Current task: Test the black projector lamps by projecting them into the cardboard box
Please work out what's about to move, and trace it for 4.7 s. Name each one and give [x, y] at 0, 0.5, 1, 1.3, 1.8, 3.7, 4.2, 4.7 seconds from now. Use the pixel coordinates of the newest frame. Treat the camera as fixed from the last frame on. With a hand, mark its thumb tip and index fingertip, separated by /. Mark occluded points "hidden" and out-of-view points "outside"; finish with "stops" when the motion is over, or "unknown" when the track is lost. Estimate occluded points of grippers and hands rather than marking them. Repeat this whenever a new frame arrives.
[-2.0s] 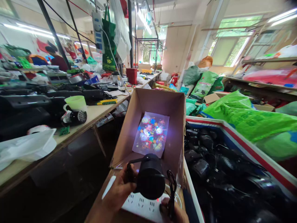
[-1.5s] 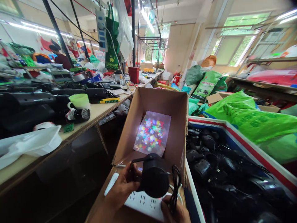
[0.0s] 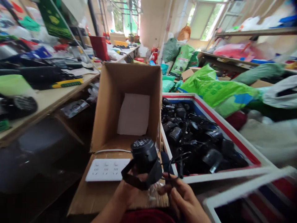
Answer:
black projector lamp: [145, 160] [184, 186] [194, 194] [214, 208] [219, 219] outside hidden hidden
small yellow-tipped mallet with black handle: hidden hidden [239, 191] outside outside outside outside [261, 218]
left hand: [145, 172]/[150, 163] [182, 197]/[180, 180] [189, 204]/[187, 191] [212, 216]/[203, 200] outside/[207, 207] outside outside/[293, 220] [191, 222]/[187, 197]

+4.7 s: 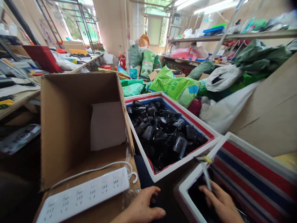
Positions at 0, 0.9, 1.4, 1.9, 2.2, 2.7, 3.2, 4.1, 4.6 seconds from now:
black projector lamp: [179, 125] [179, 125] [177, 124] [161, 137] [136, 157] [127, 166] [131, 176] [132, 172] [68, 161]
small yellow-tipped mallet with black handle: [208, 181] [170, 167] [173, 172] stops
right hand: [195, 181]/[192, 174] [165, 170]/[163, 163] [173, 125]/[176, 123] unknown

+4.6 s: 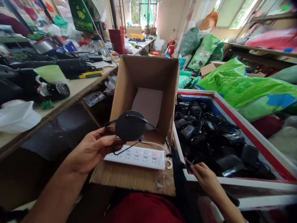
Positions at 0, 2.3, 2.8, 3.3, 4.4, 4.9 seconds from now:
black projector lamp: [130, 126] [136, 127] [133, 126] [133, 127] [160, 151] [163, 146]
left hand: [117, 138]/[119, 130] [130, 140]/[128, 132] [129, 138]/[127, 133] [130, 140]/[129, 130] [154, 176]/[149, 143] [160, 160]/[162, 150]

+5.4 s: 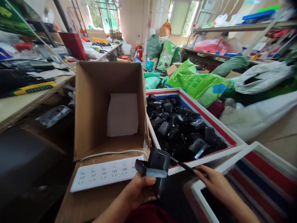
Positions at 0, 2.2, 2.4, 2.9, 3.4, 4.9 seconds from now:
black projector lamp: [157, 168] [198, 190] [187, 182] [172, 177] [187, 176] hidden
small yellow-tipped mallet with black handle: [188, 168] [265, 216] [247, 202] [180, 158] [174, 159] [174, 159]
left hand: [155, 181]/[159, 174] [194, 198]/[193, 190] [180, 180]/[188, 192] [163, 174]/[179, 188] [187, 196]/[172, 161] [178, 202]/[176, 171]
right hand: [195, 173]/[195, 178] [255, 211]/[250, 195] [237, 195]/[232, 181] [175, 153]/[174, 151] [190, 188]/[203, 168] unknown

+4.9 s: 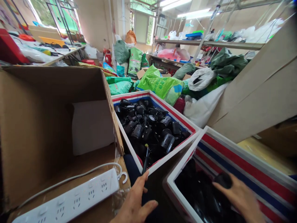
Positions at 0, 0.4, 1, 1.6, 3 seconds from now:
black projector lamp: [168, 142] [168, 142] [178, 136] [153, 143] [114, 153]
left hand: [151, 204]/[147, 173] [148, 203]/[145, 173] [146, 180]/[142, 159] [148, 165]/[152, 146] [87, 181]/[93, 150]

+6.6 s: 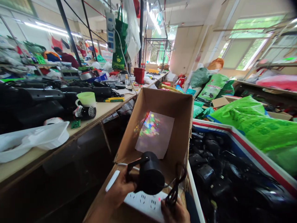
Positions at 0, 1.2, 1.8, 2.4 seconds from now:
black projector lamp: [150, 174] [175, 197] [188, 222] outside
left hand: [139, 186]/[144, 171] [157, 218]/[170, 200] outside/[181, 192] [180, 197]/[177, 191]
right hand: [163, 201]/[162, 204] outside/[174, 194] outside/[186, 211] outside/[193, 217]

